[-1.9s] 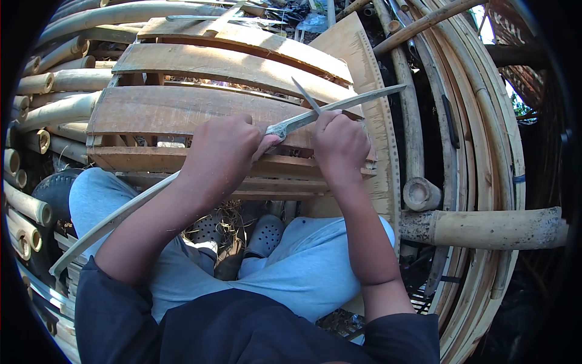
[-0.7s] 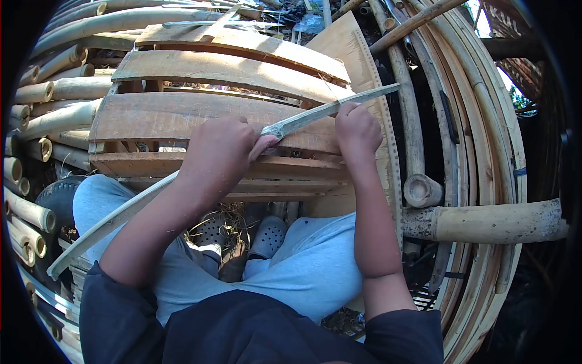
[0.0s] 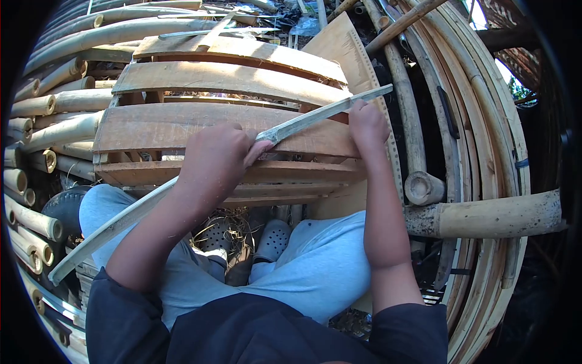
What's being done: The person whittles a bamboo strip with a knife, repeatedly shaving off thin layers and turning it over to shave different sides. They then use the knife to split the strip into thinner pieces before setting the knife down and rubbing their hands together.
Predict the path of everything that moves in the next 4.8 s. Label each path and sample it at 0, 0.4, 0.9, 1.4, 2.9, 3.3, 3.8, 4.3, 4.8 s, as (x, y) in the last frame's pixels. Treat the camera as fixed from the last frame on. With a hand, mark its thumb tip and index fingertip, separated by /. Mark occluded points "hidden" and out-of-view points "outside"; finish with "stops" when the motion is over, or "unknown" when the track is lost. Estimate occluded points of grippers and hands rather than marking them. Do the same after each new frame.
long flat bamboo strip: (266, 137) (239, 127) (192, 122) (157, 127) (173, 129) (165, 129) (166, 126) stops
pink-handled knife: (355, 101) (354, 92) (313, 121) (293, 127) (300, 119) stops
left hand: (269, 144)/(246, 145) (233, 136)/(220, 127) (180, 130)/(169, 123) (143, 144)/(143, 124) (163, 149)/(174, 134) (153, 127)/(157, 117) (150, 113)/(152, 108) (158, 93)/(157, 95) (165, 84)/(170, 72)
right hand: (363, 101)/(361, 116) (358, 87)/(359, 110) (314, 125)/(316, 114) (302, 121)/(307, 108) (308, 121)/(302, 108) stops

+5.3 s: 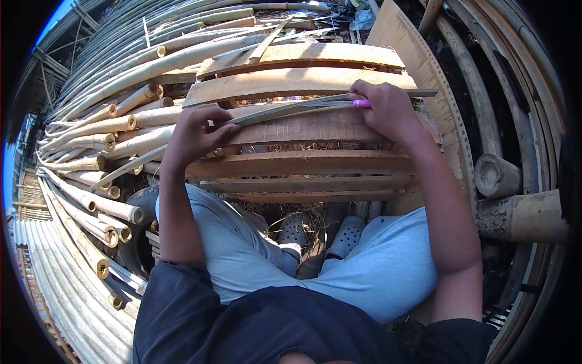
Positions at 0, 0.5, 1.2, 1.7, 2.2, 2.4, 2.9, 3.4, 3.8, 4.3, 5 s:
long flat bamboo strip: (232, 124) (224, 131) (263, 126) (271, 121) (274, 115) (275, 113) (275, 111) (269, 113) (277, 116) (269, 114) (274, 111)
pink-handled knife: (355, 104) (356, 112) (346, 122) (340, 121) (345, 121) (346, 121) (348, 122) (349, 122) (369, 114) (407, 61) (355, 77)
left hand: (236, 127)/(231, 119) (218, 138)/(211, 129) (265, 133)/(263, 117) (267, 128)/(265, 120) (268, 117)/(266, 114) (269, 114)/(268, 111) (264, 110)/(264, 105) (263, 127)/(254, 120) (275, 125)/(268, 117) (264, 119)/(260, 116) (270, 118)/(264, 116)
right hand: (364, 103)/(356, 94) (354, 106)/(347, 74) (347, 124)/(346, 89) (343, 125)/(344, 89) (342, 119)/(346, 71) (343, 115)/(346, 70) unknown

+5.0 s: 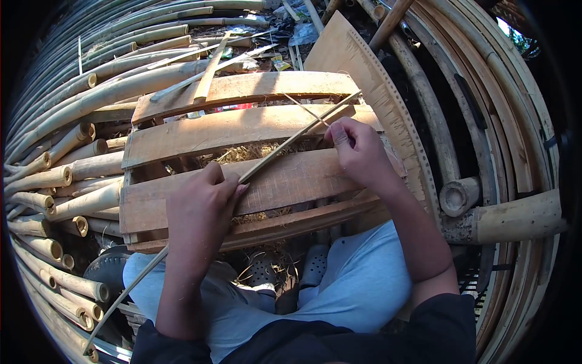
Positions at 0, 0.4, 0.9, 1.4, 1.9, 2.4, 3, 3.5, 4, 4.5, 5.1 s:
pink-handled knife: (328, 126) (289, 144) (276, 146) (312, 122) (305, 153) (297, 147) (302, 145) (293, 155) (323, 127) (319, 136) (338, 137)
right hand: (329, 126)/(332, 137) (292, 133)/(303, 149) (285, 134)/(300, 156) (314, 114)/(328, 137) (308, 158)/(322, 162) (295, 155)/(311, 160) (305, 150)/(318, 156) (301, 154)/(316, 162) (323, 133)/(334, 145) (321, 138)/(333, 150) (339, 122)/(344, 147)

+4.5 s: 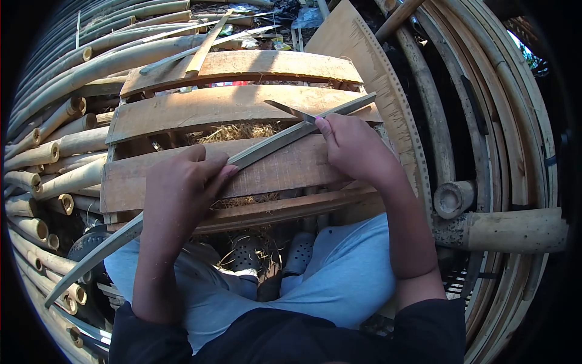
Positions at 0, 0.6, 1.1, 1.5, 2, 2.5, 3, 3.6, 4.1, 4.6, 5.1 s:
long flat bamboo strip: (236, 162) (235, 164) (228, 172) (220, 175) (234, 166) (232, 161) (244, 157) (220, 146) (227, 142) (231, 153) (233, 155)
pink-handled knife: (316, 120) (335, 122) (347, 114) (367, 94) (365, 99) (363, 98) (360, 105) (341, 111) (361, 130) (350, 140) (339, 139)
left hand: (230, 170)/(215, 171) (233, 174)/(218, 174) (223, 191)/(211, 185) (217, 197)/(201, 193) (231, 182)/(222, 165) (247, 167)/(221, 163) (244, 166)/(245, 150) (224, 157)/(217, 152) (225, 160)/(222, 139) (228, 169)/(238, 137) (226, 169)/(221, 164)
right hand: (318, 122)/(328, 136) (338, 107)/(340, 134) (318, 116)/(344, 133) (345, 86)/(361, 91) (351, 86)/(355, 99) (344, 88)/(356, 92) (327, 99)/(375, 74) (329, 107)/(353, 72) (359, 108)/(361, 66) (356, 127)/(339, 97) (344, 139)/(326, 115)

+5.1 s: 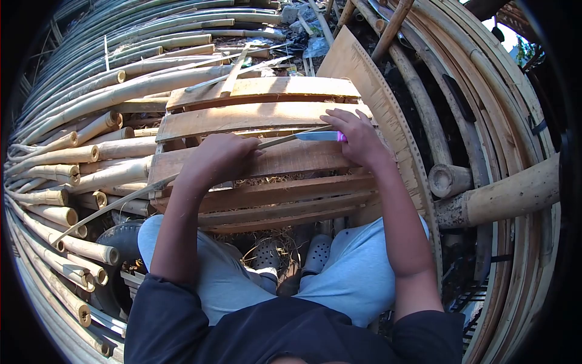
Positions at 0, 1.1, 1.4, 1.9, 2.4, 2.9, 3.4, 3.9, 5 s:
long flat bamboo strip: (258, 147) (254, 158) (265, 149) (266, 149) (265, 142) (248, 136) (250, 153) (243, 168) (243, 168)
pink-handled knife: (338, 136) (333, 136) (335, 134) (333, 129) (342, 130) (365, 109) (339, 111) (356, 117) (356, 117)
left hand: (254, 156)/(249, 153) (254, 164)/(249, 160) (261, 159)/(265, 141) (265, 158)/(267, 141) (264, 150)/(266, 138) (250, 139)/(239, 148) (254, 159)/(253, 151) (282, 151)/(276, 114) (270, 174)/(277, 103)
right hand: (341, 136)/(326, 119) (341, 138)/(315, 128) (341, 137)/(317, 131) (336, 133)/(312, 127) (329, 132)/(317, 96) (358, 110)/(372, 97) (333, 123)/(343, 116) (310, 145)/(320, 85) (281, 253)/(271, 163)

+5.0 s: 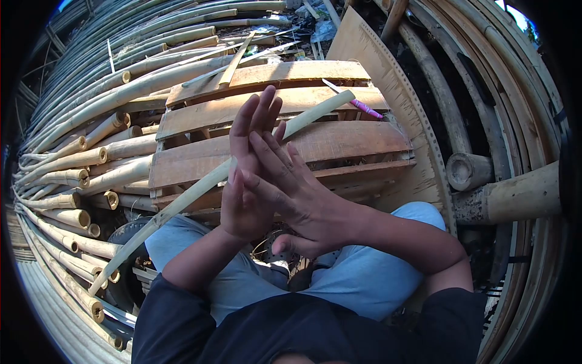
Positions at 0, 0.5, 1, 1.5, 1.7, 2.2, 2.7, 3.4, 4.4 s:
left hand: (240, 179)/(260, 92) (319, 320)/(327, 285) (338, 233)/(335, 158) (324, 227)/(312, 125) (299, 272)/(311, 124) (306, 229)/(298, 123) (321, 245)/(328, 228) (320, 242)/(323, 225) (331, 231)/(335, 180)
right hand: (270, 259)/(254, 161) (318, 280)/(247, 176) (334, 254)/(292, 115) (303, 229)/(289, 112) (291, 272)/(256, 152) (374, 219)/(279, 180) (370, 210)/(292, 287) (320, 264)/(284, 277) (345, 188)/(300, 255)

